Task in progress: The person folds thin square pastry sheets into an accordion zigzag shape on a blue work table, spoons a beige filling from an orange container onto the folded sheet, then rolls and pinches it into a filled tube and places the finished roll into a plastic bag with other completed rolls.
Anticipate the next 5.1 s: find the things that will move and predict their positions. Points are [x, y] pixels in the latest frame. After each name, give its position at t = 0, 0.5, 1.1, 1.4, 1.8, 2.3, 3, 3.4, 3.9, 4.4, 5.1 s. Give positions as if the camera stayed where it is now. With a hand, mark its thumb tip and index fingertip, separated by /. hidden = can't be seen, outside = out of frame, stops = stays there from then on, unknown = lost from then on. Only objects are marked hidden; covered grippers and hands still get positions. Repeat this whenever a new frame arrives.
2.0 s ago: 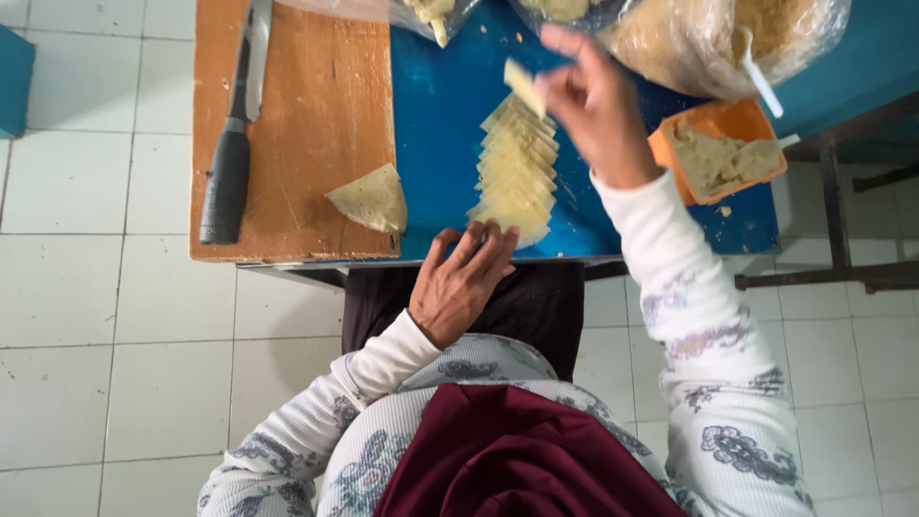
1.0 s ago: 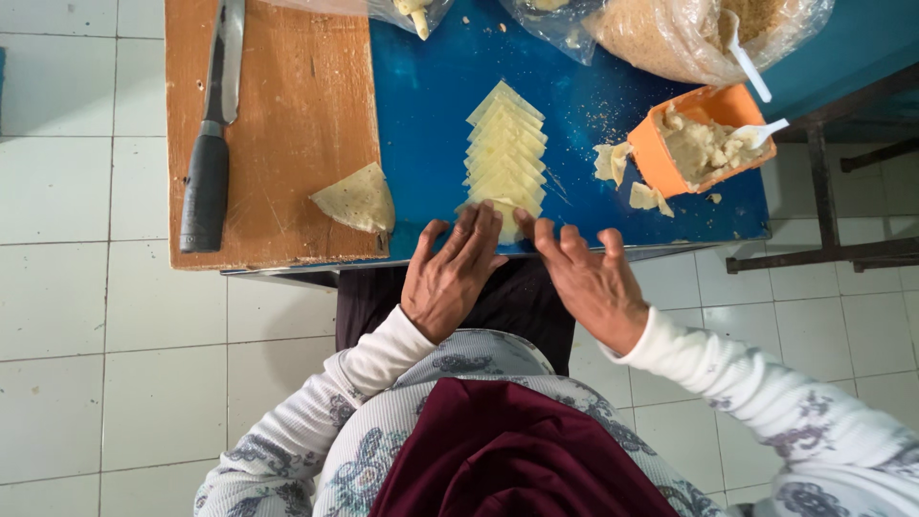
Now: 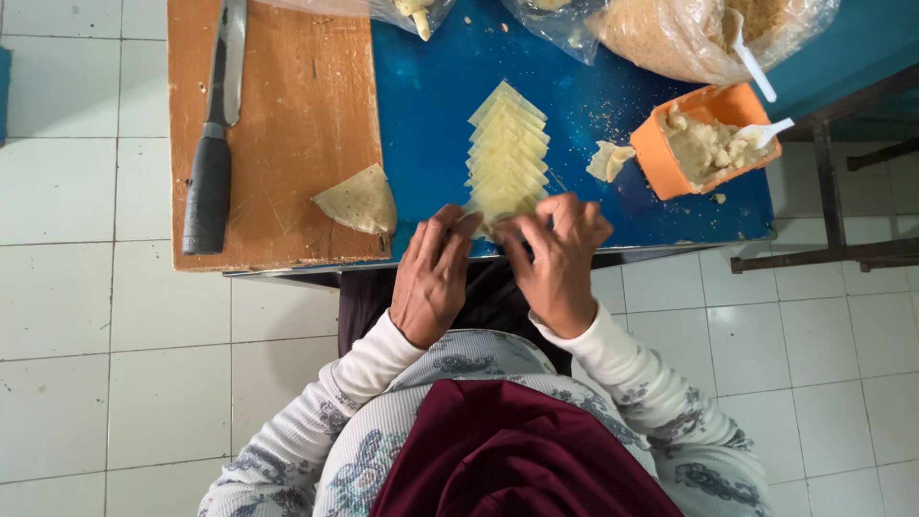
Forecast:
white plastic spoon: [751, 63] [751, 63] [751, 63] [751, 63] [751, 63] [769, 87] [789, 74] [601, 214] [565, 268] [560, 278] [778, 119]
left hand: [467, 245]/[477, 216] [477, 242]/[472, 217] [460, 239]/[472, 216] [492, 263]/[500, 226] [499, 272]/[502, 249] [521, 279]/[515, 270] [499, 270]/[477, 254] [490, 269]/[483, 268] [501, 278]/[495, 268] [506, 274]/[505, 262] [522, 298]/[519, 268]
right hand: [503, 232]/[509, 228] [498, 240]/[497, 218] [513, 223]/[511, 205] [517, 223]/[521, 211] [555, 220]/[556, 215] [797, 122]/[804, 107] [821, 118]/[821, 101] [644, 242]/[633, 230] [604, 279]/[602, 272] [612, 294]/[601, 287] [763, 124]/[760, 120]

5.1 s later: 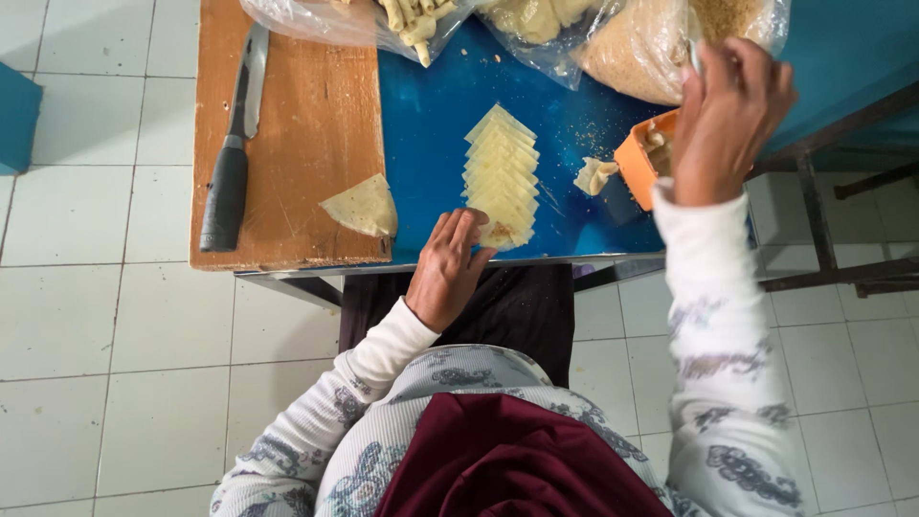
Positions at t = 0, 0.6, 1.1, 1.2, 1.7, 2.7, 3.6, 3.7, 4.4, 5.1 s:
white plastic spoon: [695, 57] [697, 82] stops
thin pastry wrapper: [503, 228] [504, 229] [495, 236] [494, 238] [501, 228] [499, 230] [498, 220] [496, 205] [509, 114] hidden
wedge-shaped pastry sheet: [363, 208] [363, 208] [363, 208] [363, 208] [363, 208] [363, 208] [363, 208] [363, 208] [363, 208] [404, 213]
left hand: [492, 255]/[485, 220] [493, 253]/[490, 216] [492, 262]/[488, 225] [492, 265]/[489, 229] [493, 229]/[492, 229] [497, 232]/[495, 226] [494, 235]/[489, 213] [498, 258]/[498, 221] [494, 281]/[494, 234] [392, 214]/[392, 214]
right hand: [694, 76]/[691, 75] [531, 230]/[537, 226] [519, 246]/[511, 232] [517, 247]/[510, 237] [519, 226]/[520, 217] [509, 232]/[511, 221] [523, 237]/[507, 199] [521, 219]/[504, 181] [500, 119]/[497, 81] [514, 206]/[507, 165]

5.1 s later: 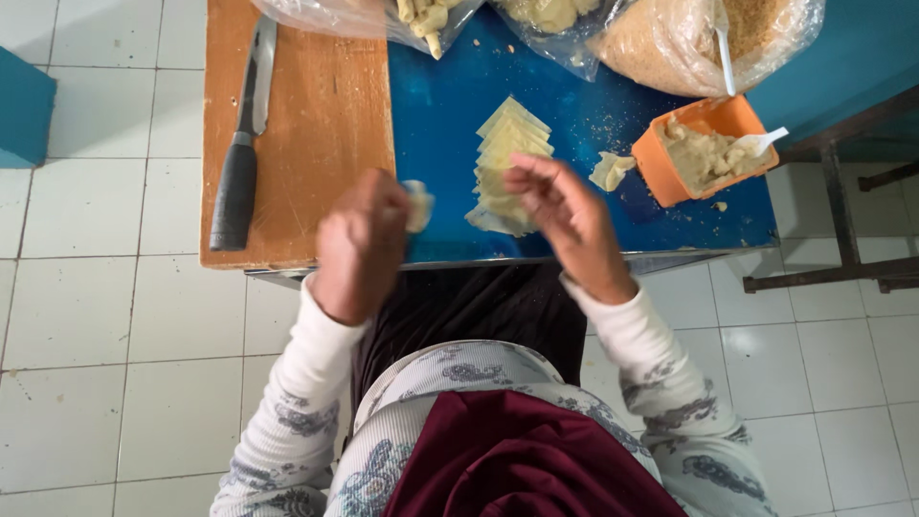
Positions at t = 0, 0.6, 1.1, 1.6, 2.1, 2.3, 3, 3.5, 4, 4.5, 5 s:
white plastic spoon: [724, 53] [724, 53] [724, 53] [724, 53] [724, 53] [724, 53] [724, 53] [721, 55] [745, 77] [711, 115] [537, 228]
wedge-shaped pastry sheet: [411, 207] [504, 218] [513, 218] stops
left hand: [400, 207]/[401, 206] [486, 218]/[482, 203] [478, 216]/[480, 193] [479, 219]/[486, 188] [485, 222]/[490, 207] [486, 226]/[491, 210] [485, 227]/[490, 210] [479, 225]/[492, 192] [473, 219]/[484, 190] [478, 220]/[486, 182] [479, 219]/[477, 175]
right hand: [526, 196]/[518, 154] [517, 215]/[536, 164] [663, 203]/[691, 183] [662, 209]/[670, 201] [551, 223]/[509, 195] [563, 216]/[532, 201] [588, 190]/[539, 195] [726, 83]/[742, 56] [772, 99]/[768, 86] [754, 146]/[751, 127] [584, 243]/[575, 233]

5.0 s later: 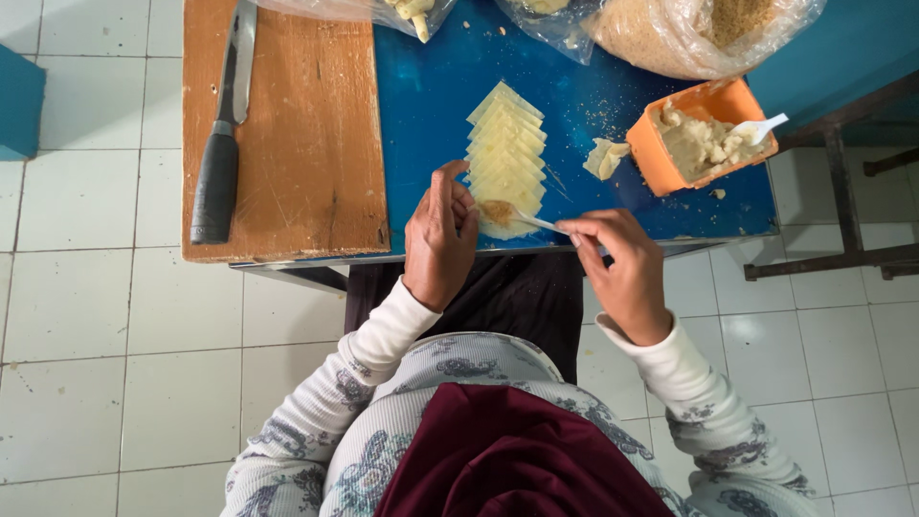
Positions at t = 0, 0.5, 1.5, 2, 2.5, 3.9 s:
white plastic spoon: [528, 218] [553, 221] [725, 41] stops
left hand: [469, 210]/[465, 164] [474, 212]/[474, 165] [478, 219]/[484, 179] [476, 218]/[484, 192] [481, 206]/[483, 205] [481, 194]/[478, 188]
right hand: [578, 234]/[569, 224] [600, 247]/[588, 236] [521, 262]/[517, 241] [506, 239]/[514, 213] [514, 211]/[519, 202] [515, 216]/[498, 197]

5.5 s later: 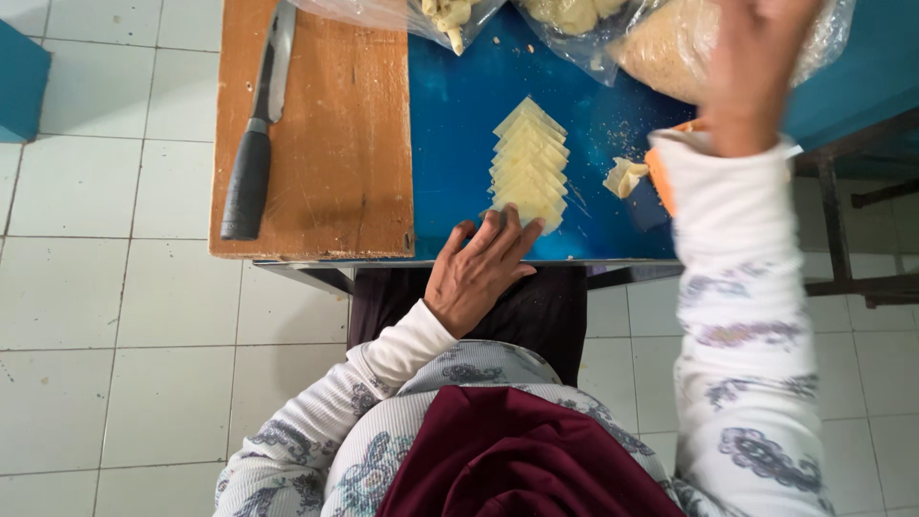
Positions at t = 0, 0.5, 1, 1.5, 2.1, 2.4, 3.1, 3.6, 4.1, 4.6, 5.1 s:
white plastic spoon: hidden [749, 69] [772, 79] [714, 114] [554, 212] [545, 219] [772, 55] [747, 77] stops
left hand: [529, 270]/[533, 216] [525, 267]/[533, 214] [526, 265]/[535, 213] [504, 226]/[496, 197] [490, 215]/[482, 202] [485, 209]/[484, 207] [508, 211]/[510, 198] [521, 237]/[520, 201] [520, 237]/[521, 202] [522, 242]/[524, 201] [516, 207]/[523, 201]
right hand: outside [766, 93]/[772, 79] [807, 102]/[802, 90] [759, 152]/[755, 131] [601, 227]/[594, 216] [599, 238]/[588, 227] [812, 77]/[804, 36] [573, 225]/[574, 209] [562, 221]/[568, 205] [546, 227]/[543, 212] [545, 203]/[547, 199]

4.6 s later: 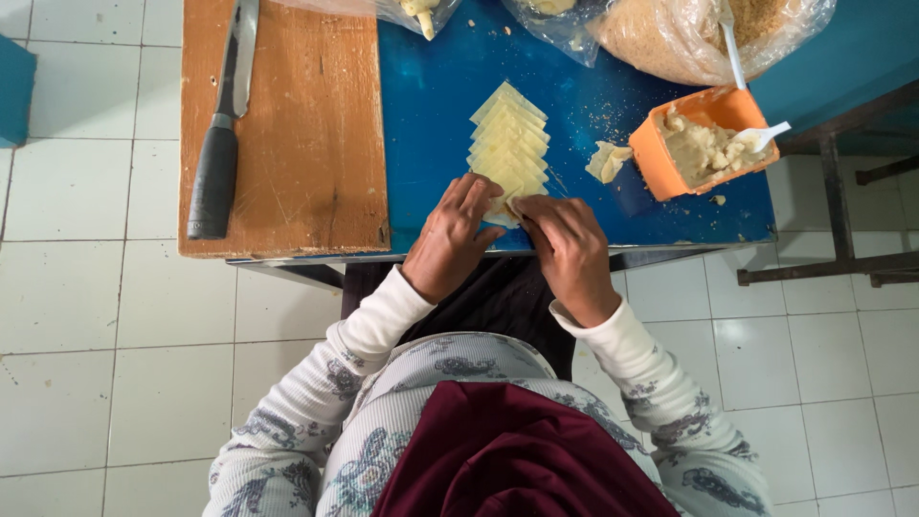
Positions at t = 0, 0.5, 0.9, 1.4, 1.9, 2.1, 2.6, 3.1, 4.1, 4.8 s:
white plastic spoon: [732, 50] [732, 50] [732, 50] [732, 50] [732, 50] [732, 50] [732, 50] [735, 53] [740, 58] [647, 126]
thin pastry wrapper: [505, 207] [511, 198] [501, 202] [506, 202] [501, 193] [498, 176] [492, 156] hidden hidden hidden
left hand: [501, 235]/[500, 192] [493, 199]/[500, 192] [495, 206]/[493, 198] [495, 187]/[492, 186] [484, 200]/[490, 184] [492, 225]/[497, 192] [509, 244]/[510, 201] [518, 249]/[520, 203] [513, 245]/[516, 202] [485, 201]/[466, 186]
right hand: [525, 219]/[520, 203] [524, 193]/[526, 189] [513, 207]/[515, 194] [510, 199]/[515, 191] [522, 209]/[509, 179] [525, 192]/[506, 153] [497, 155]/[486, 99] outside [776, 73]/[761, 58] [681, 152]/[671, 137]

